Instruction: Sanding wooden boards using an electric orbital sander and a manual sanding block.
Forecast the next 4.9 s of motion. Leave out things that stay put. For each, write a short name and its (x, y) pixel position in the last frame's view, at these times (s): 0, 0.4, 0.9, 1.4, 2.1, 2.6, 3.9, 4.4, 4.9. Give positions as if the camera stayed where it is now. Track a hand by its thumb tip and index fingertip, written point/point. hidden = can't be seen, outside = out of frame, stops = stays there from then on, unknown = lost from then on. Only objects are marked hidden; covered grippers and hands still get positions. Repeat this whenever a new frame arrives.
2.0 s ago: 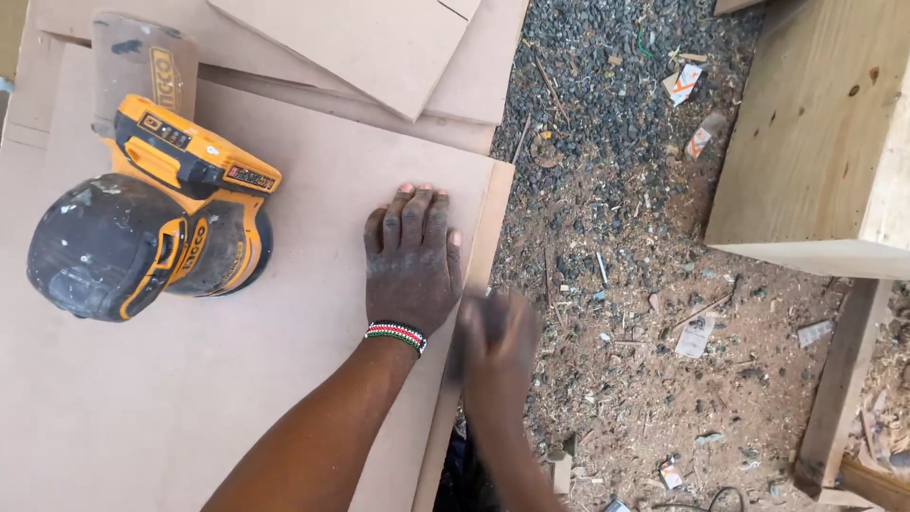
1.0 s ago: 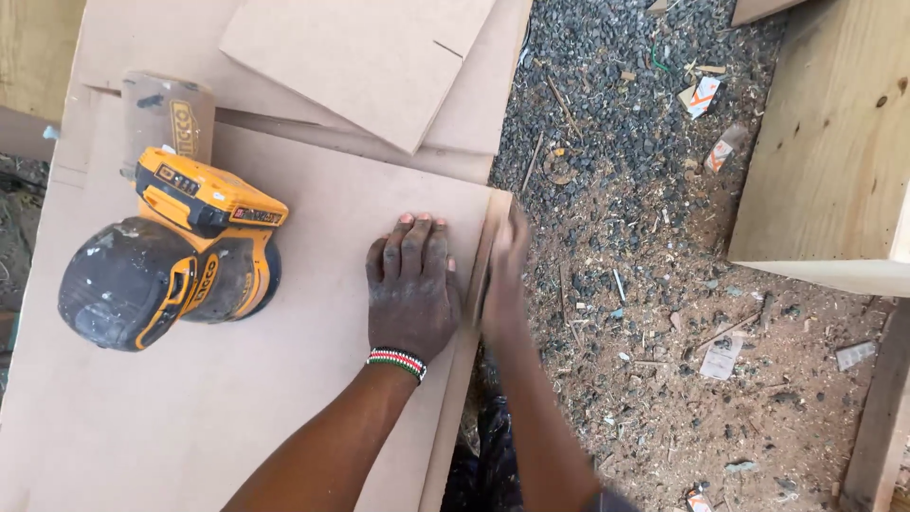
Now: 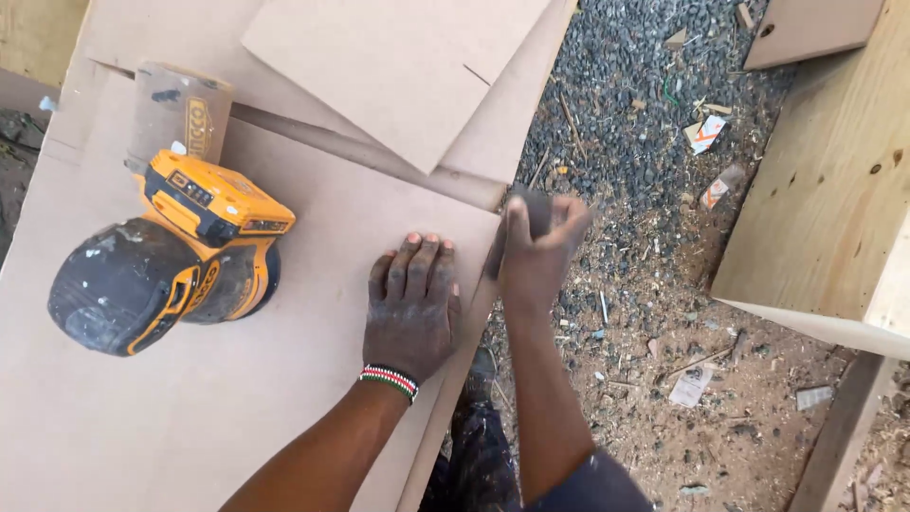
dark folded sandpaper block: (518, 228) (491, 293) (486, 325) (479, 325) (511, 251) (451, 401) (477, 339) (444, 452) outside
large MDF board: (256, 356) (258, 350) (268, 341) (257, 351) (242, 361) (240, 352) (238, 374) (219, 402) (210, 435)
left hand: (451, 285)/(448, 243) (453, 285)/(447, 245) (463, 286)/(450, 243) (458, 279)/(448, 245) (448, 279)/(460, 249) (447, 248)/(455, 212) (431, 380)/(422, 342) (414, 381)/(428, 339) (400, 427)/(415, 406)
right hand: (518, 202)/(550, 208) (495, 270)/(510, 282) (486, 299)/(497, 327) (483, 308)/(498, 314) (513, 220)/(528, 233) (455, 384)/(465, 395) (477, 315)/(489, 333) (440, 432)/(456, 428) (412, 506)/(435, 503)

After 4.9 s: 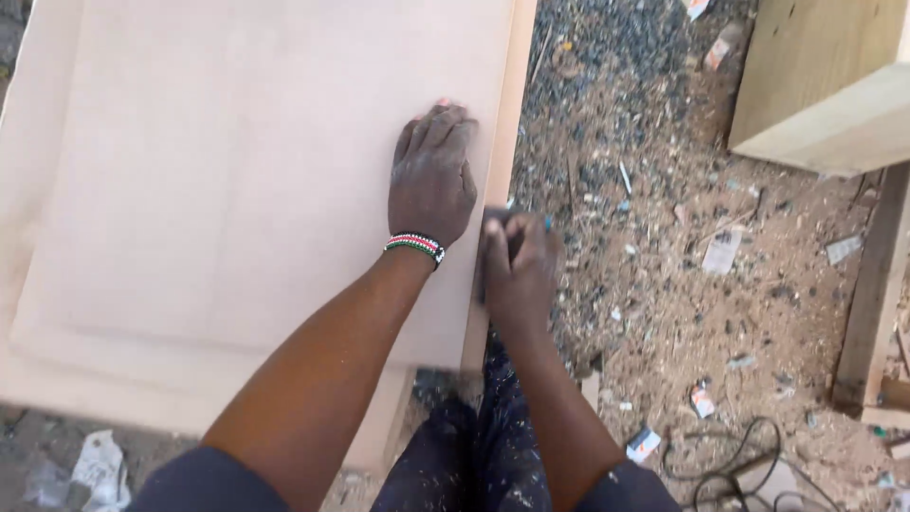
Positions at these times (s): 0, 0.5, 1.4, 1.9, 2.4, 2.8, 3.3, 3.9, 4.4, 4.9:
dark folded sandpaper block: (500, 245) (512, 331) (485, 263) (459, 375) (457, 380) (464, 346) (475, 310) (522, 218) (486, 405) (527, 416)
large MDF board: (270, 156) (286, 167) (269, 236) (252, 245) (258, 237) (264, 227) (271, 205) (267, 196) (252, 235) (271, 253)
left hand: (463, 150)/(477, 125) (474, 275)/(454, 224) (424, 317)/(428, 288) (418, 317)/(423, 288) (423, 320)/(425, 291) (422, 321)/(426, 285) (434, 316)/(429, 287) (431, 316)/(430, 288) (427, 377)/(437, 373) (444, 393)/(438, 368)
right hand: (488, 226)/(508, 238) (549, 299)/(505, 292) (488, 245)/(525, 216) (458, 357)/(492, 343) (451, 362)/(485, 351) (464, 326)/(494, 319) (495, 282)/(486, 280) (534, 195)/(531, 174) (489, 388)/(483, 368) (532, 410)/(529, 377)

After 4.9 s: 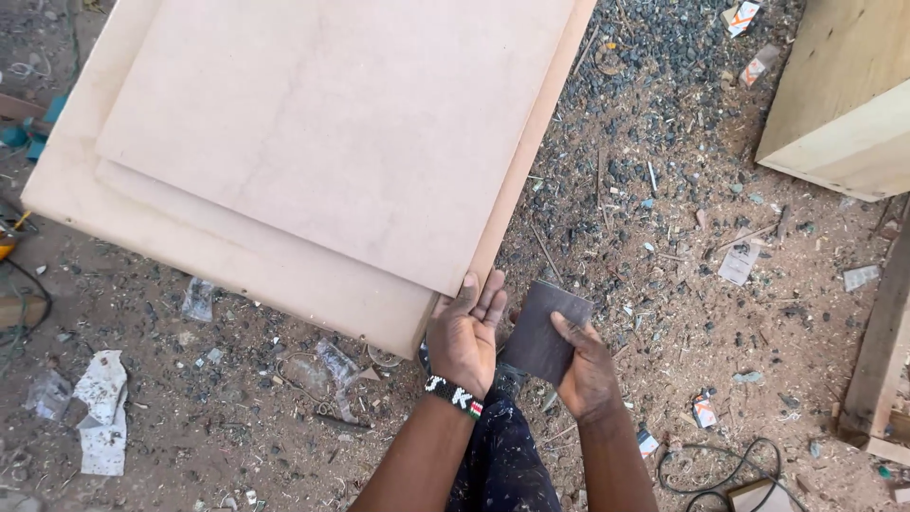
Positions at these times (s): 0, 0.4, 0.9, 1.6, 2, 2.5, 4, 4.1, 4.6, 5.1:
dark folded sandpaper block: (546, 331) (530, 275) (488, 343) (573, 154) (583, 142) (626, 46) outside outside outside outside
large MDF board: (341, 114) (335, 148) (349, 132) (355, 94) (381, 51) (419, 16) (411, 4) outside (400, 29) (369, 67)
left hand: (475, 281)/(468, 272) (483, 373)/(489, 425) (491, 224)/(475, 190) (501, 223)/(489, 166) (581, 87)/(570, 26) outside outside outside (638, 35)/(624, 3) (512, 23)/outside
right hand: (555, 317)/(551, 302) (527, 286)/(523, 261) (487, 339)/(494, 300) (608, 93)/(584, 139) (616, 110)/(584, 122) (634, 53)/(627, 36) outside outside outside (554, 13)/outside

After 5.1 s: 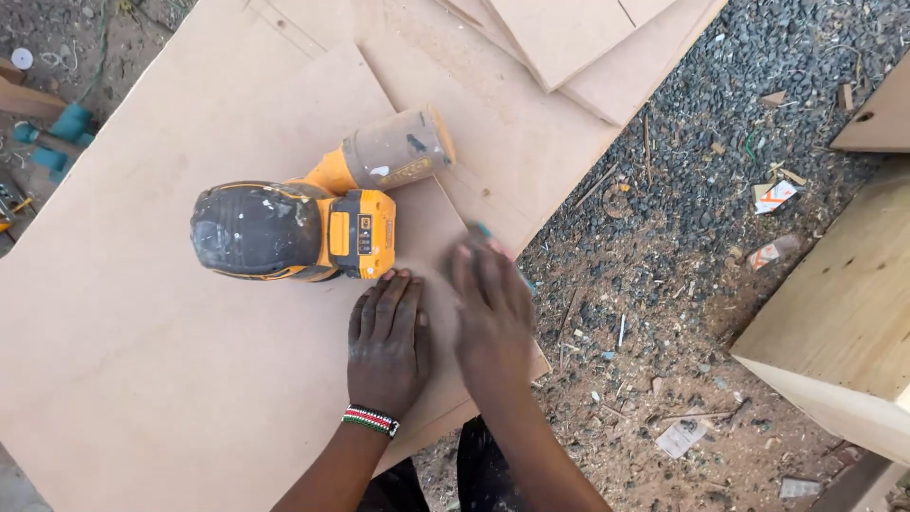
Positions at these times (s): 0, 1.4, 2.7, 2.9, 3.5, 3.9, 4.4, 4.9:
orange and black orbital sander: (313, 220) (313, 220) (313, 220) (313, 220) (470, 350) (557, 390) (589, 308) (428, 436)
dark folded sandpaper block: (481, 249) (441, 297) (426, 408) (344, 388) (322, 331) (372, 330) (338, 308) (338, 301)
large MDF board: (263, 334) (255, 330) (235, 270) (180, 234) (184, 260) (219, 255) (235, 258) (224, 271)
left hand: (417, 320)/(417, 283) (395, 283)/(392, 271) (416, 369)/(420, 348) (351, 354)/(351, 338) (305, 297)/(307, 290) (397, 324)/(377, 284) (374, 341)/(343, 290) (362, 338)/(343, 287)
right hand: (467, 312)/(465, 261) (482, 322)/(485, 276) (468, 423)/(447, 433) (357, 450)/(355, 454) (452, 377)/(497, 299) (568, 398)/(632, 356) (591, 337)/(656, 281) (430, 481)/(462, 445)

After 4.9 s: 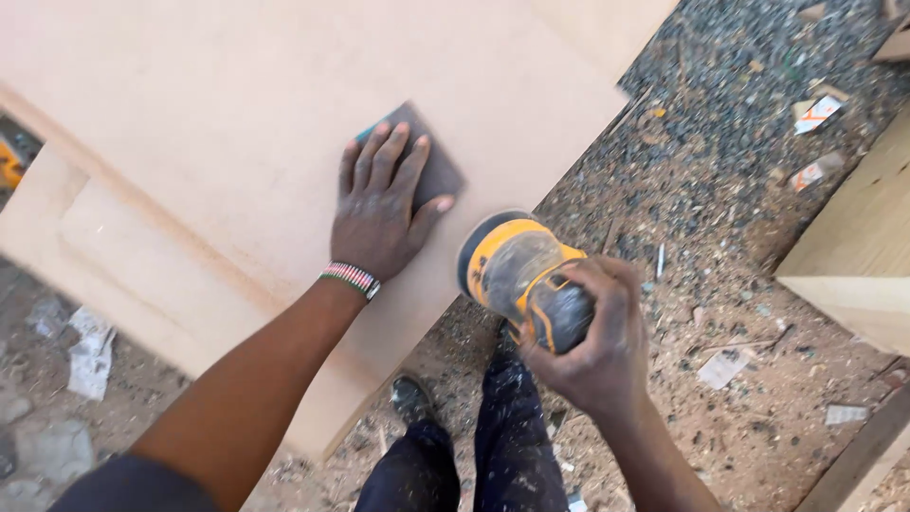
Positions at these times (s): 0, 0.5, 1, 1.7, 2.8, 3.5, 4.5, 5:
orange and black orbital sander: (526, 282) (436, 384) (718, 99) (402, 413) (491, 266) outside outside outside
dark folded sandpaper block: (419, 156) (427, 169) (427, 175) (408, 199) (379, 288) (418, 66) (227, 324) (104, 454)
large MDF board: (306, 114) (306, 114) (311, 104) (302, 137) (292, 108) (289, 115) (334, 161) (250, 293)
left hand: (445, 197)/(423, 143) (435, 199)/(432, 150) (458, 228)/(438, 157) (413, 222)/(414, 178) (443, 317)/(373, 271) (471, 117)/(436, 78) (290, 323)/(209, 325) (125, 464)/(93, 446)
right hand: (530, 326)/(573, 273) (435, 420)/(465, 376) (724, 123)/(797, 39) (409, 450)/(430, 405) (484, 274)/(514, 188) outside (543, 231)/(549, 261) outside/(489, 452)

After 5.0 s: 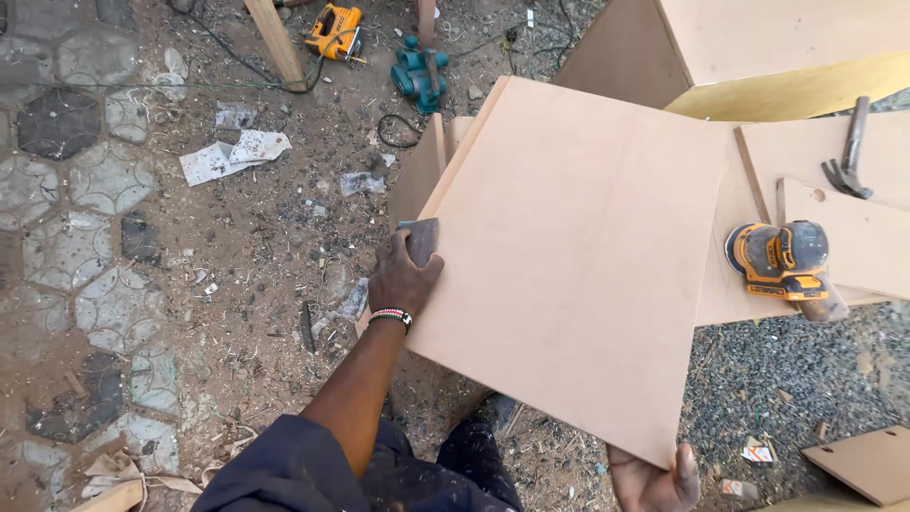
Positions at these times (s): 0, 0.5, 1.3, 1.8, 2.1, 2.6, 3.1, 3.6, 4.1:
dark folded sandpaper block: (418, 242) (278, 317) (377, 276) (384, 258) (373, 265) (376, 316) (468, 375) (496, 344) (442, 307)
large MDF board: (562, 249) (449, 230) (404, 241) (407, 210) (409, 212) (415, 227) (415, 227) (420, 197) (399, 205)
left hand: (434, 256)/(405, 232) (308, 307)/(307, 318) (378, 274)/(380, 288) (387, 255)/(385, 276) (375, 264)/(378, 284) (382, 321)/(366, 309) (437, 342)/(442, 335) (449, 240)/(432, 219) (416, 250)/(399, 214)
right hand: (682, 442)/(664, 398) (466, 292)/(488, 292) (407, 193)/(420, 176) (416, 259)/(423, 223) (417, 309)/(435, 274) (404, 336)/(399, 344) (475, 388)/(479, 370) (487, 348)/(479, 338) (442, 298)/(442, 291)

